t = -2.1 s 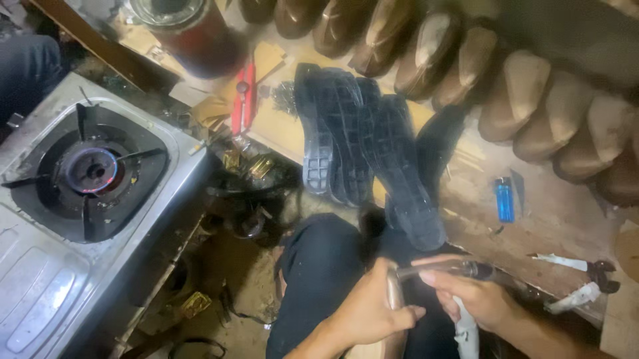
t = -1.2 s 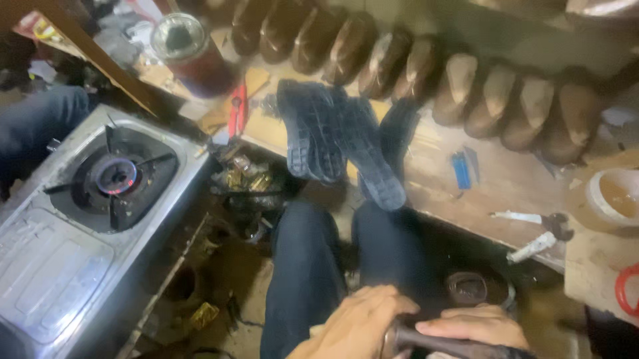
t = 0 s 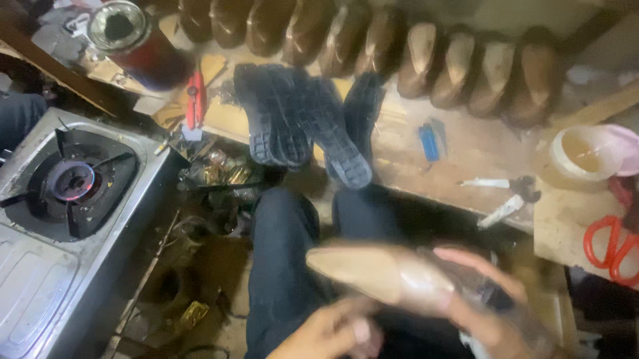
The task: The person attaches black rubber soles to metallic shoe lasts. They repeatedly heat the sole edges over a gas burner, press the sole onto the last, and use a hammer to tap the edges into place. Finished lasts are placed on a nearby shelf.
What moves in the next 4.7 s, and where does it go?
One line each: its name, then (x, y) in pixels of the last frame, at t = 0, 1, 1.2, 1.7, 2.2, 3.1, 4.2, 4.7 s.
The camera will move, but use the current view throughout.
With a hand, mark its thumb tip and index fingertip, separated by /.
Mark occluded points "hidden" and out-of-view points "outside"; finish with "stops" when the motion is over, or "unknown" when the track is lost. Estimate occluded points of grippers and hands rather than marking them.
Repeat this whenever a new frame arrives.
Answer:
bronze shoe on a last with black sole: (384, 277) (340, 267) (340, 271) (339, 270) (342, 295) (327, 283) outside (331, 308)
hammer with white-wrapped handle: (479, 317) (428, 326) (418, 318) (402, 287) (419, 297) (410, 282) (422, 358) (396, 327)
left hand: (365, 311)/(373, 293) (338, 283)/(368, 293) (339, 287)/(369, 297) (346, 288)/(348, 264) (343, 250)/(342, 233) (342, 270)/(336, 248) outside/(325, 352) (281, 322)/(277, 323)
right hand: (431, 299)/(428, 250) (392, 310)/(394, 297) (390, 293)/(389, 289) (387, 242)/(388, 255) (402, 269)/(394, 272) (384, 261)/(373, 259) outside/(371, 340) (346, 347)/(348, 278)

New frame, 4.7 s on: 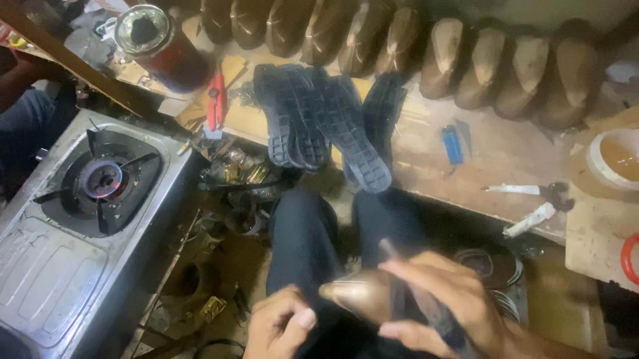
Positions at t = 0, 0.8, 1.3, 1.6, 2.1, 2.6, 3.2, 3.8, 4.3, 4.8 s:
bronze shoe on a last with black sole: (371, 297) (360, 296) (359, 292) (368, 275) (356, 231) (357, 242) (361, 241) (369, 233) stops
hammer with white-wrapped handle: (439, 319) (445, 333) (442, 341) (432, 336) (411, 300) (416, 252) (437, 273) (498, 312) (475, 303) (429, 276)
left hand: (317, 311)/(313, 313) (361, 302)/(364, 291) (356, 295)/(363, 283) (347, 308)/(353, 273) (318, 249)/(317, 228) (327, 244)/(323, 227) (328, 250)/(323, 234) (343, 238)/(345, 212) (342, 240)/(340, 224) (349, 251)/(343, 221)
right hand: (387, 336)/(389, 268) (416, 346)/(413, 334) (410, 347)/(406, 325) (402, 345)/(397, 321) (412, 310)/(407, 281) (416, 279)/(411, 244) (415, 297)/(405, 261) outside/(514, 327) (413, 307)/(407, 270) (407, 287)/(408, 256)

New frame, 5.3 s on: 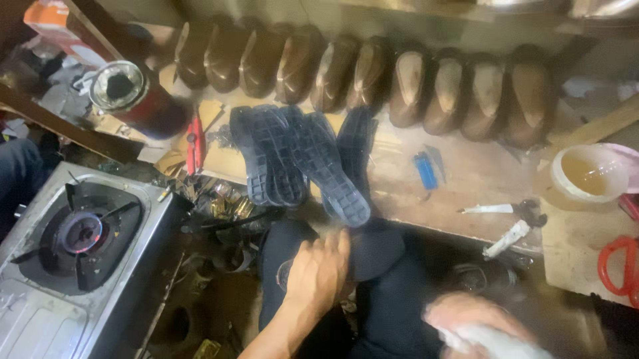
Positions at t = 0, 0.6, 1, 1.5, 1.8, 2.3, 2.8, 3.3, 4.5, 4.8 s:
bronze shoe on a last with black sole: (353, 257) (353, 254) (352, 253) (358, 251) (358, 246) (375, 253) (366, 285) (351, 287) (350, 327) (357, 332)
hammer with white-wrapped handle: (494, 341) (445, 272) (463, 292) (483, 296) (458, 227) (491, 206) (491, 206) (491, 206) (444, 310) (435, 309)
left hand: (339, 267)/(339, 230) (346, 281)/(337, 235) (349, 280)/(342, 227) (341, 250)/(340, 221) (345, 254)/(343, 219) (386, 292)/(351, 209) (336, 298)/(326, 241) (307, 271)/(307, 235) (364, 261)/(380, 277) (371, 271)/(374, 290)
right hand: (435, 315)/(419, 299) (437, 291)/(440, 274) (418, 302)/(425, 268) (460, 290)/(449, 277) (450, 230)/(462, 202) (403, 245)/(404, 213) (386, 287)/(372, 260) (395, 287)/(393, 270) (425, 292)/(408, 274) (410, 303)/(405, 288)

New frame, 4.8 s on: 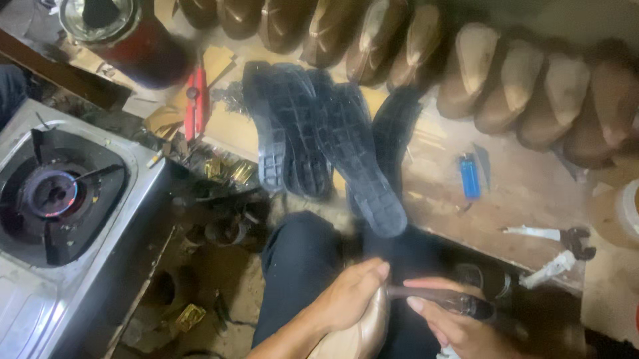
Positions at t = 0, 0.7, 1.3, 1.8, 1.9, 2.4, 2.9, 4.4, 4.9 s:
bronze shoe on a last with black sole: (357, 329) (360, 330) (367, 325) (354, 321) (354, 323) (355, 324) (364, 315) (355, 275) (331, 289)
hammer with white-wrapped handle: (454, 327) (451, 330) (452, 319) (450, 325) (451, 332) (444, 330) outside (582, 352) (536, 245)
left hand: (381, 268)/(379, 286) (382, 268)/(384, 278) (403, 331)/(386, 291) (369, 262)/(379, 279) (369, 262)/(378, 279) (380, 266)/(377, 276) (379, 344)/(366, 253) (387, 292)/(394, 244) (382, 307)/(385, 265)
right hand: (414, 305)/(410, 286) (410, 320)/(406, 303) (421, 307)/(408, 295) (418, 309)/(408, 299) (419, 319)/(410, 308) (416, 315)/(408, 303) (386, 344)/(398, 309) (508, 336)/(528, 293) (510, 254)/(532, 232)

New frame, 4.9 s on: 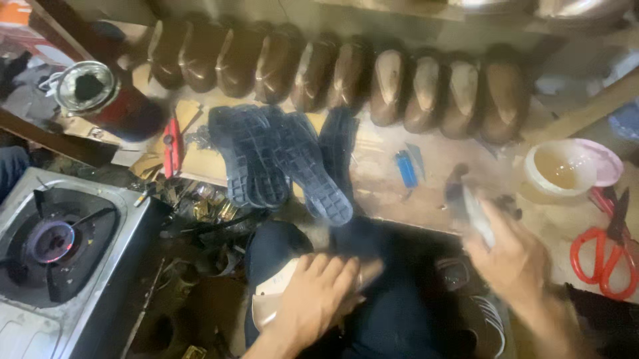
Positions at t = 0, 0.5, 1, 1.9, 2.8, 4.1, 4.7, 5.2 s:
bronze shoe on a last with black sole: (310, 291) (348, 290) (369, 291) (342, 296) (368, 283) (340, 310) (326, 315) (320, 313)
hammer with white-wrapped handle: (479, 219) (471, 204) stops
left hand: (359, 300)/(354, 260) (348, 307)/(339, 246) (344, 307)/(331, 232) (305, 254)/(303, 237) (288, 239)/(307, 229) (290, 291)/(306, 258) (271, 292)/(279, 264) (273, 282)/(281, 254)
right hand: (465, 234)/(479, 211) (421, 259)/(425, 233) (391, 292)/(390, 262) (381, 317)/(377, 292) (413, 282)/(386, 265) (379, 325)/(380, 304) (371, 339)/(371, 323) (363, 344)/(360, 325)

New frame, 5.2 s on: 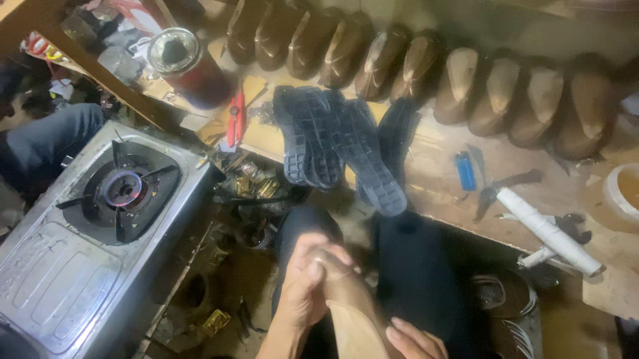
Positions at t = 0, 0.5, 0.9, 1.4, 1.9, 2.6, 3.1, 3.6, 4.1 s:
bronze shoe on a last with black sole: (353, 309) (362, 327) (362, 328) (356, 298) (393, 273) (401, 282) outside outside outside
left hand: (316, 268)/(324, 243) (364, 287)/(376, 265) (363, 285)/(377, 264) (309, 231)/(320, 219) (332, 239)/(348, 232) (334, 248)/(348, 240) (327, 231)/(322, 216) (338, 226)/(338, 221) (327, 234)/(329, 230)
right hand: (389, 348)/(389, 330) (393, 298)/(389, 296) (397, 290)/(390, 291) outside/(385, 325) (434, 285)/(420, 252) (426, 341)/(454, 271) outside outside outside

